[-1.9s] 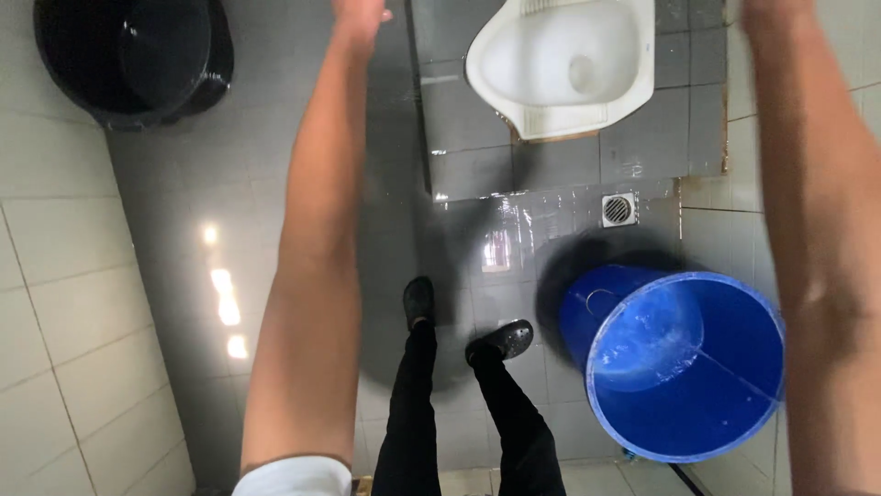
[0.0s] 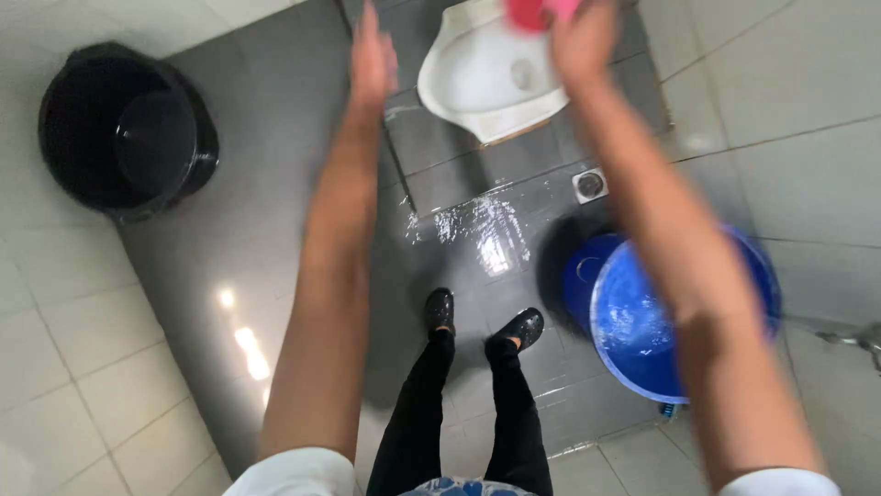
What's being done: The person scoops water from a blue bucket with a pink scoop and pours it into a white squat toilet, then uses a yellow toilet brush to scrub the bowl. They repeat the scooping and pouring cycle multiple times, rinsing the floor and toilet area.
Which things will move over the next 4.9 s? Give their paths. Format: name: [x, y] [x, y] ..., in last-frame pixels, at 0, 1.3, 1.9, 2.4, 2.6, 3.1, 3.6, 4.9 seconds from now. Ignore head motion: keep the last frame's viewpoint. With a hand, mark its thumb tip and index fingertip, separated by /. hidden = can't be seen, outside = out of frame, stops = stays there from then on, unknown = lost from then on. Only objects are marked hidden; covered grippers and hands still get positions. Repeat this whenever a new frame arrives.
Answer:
pink plastic water scoop: [537, 11] [748, 165] [783, 79] [756, 113] [748, 134] [657, 120] [606, 17] [646, 360]
left hand: [416, 55]/[402, 35] [715, 221]/[721, 151] [774, 123]/[713, 87] [744, 125]/[710, 144] [688, 126]/[669, 145] [540, 130]/[547, 133] [485, 82]/[483, 76] [563, 326]/[566, 329]
right hand: [543, 23]/[562, 25] [714, 202]/[718, 181] [818, 120]/[760, 144] [722, 128]/[704, 133] [713, 153]/[700, 163] [641, 177]/[643, 166] [566, 128]/[593, 80] [634, 375]/[630, 383]

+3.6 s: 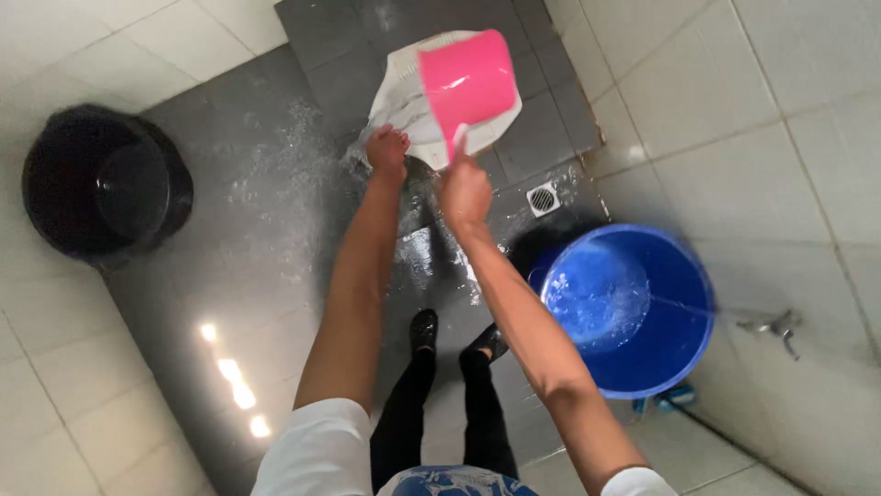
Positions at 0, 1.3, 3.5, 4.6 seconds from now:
pink plastic water scoop: [468, 83] [589, 375] [562, 144] [488, 388]
left hand: [396, 133]/[395, 127] [508, 348]/[512, 351] unknown
right hand: [452, 178]/[468, 136] [578, 391]/[575, 399] [529, 187]/[542, 170] [441, 433]/[439, 424]

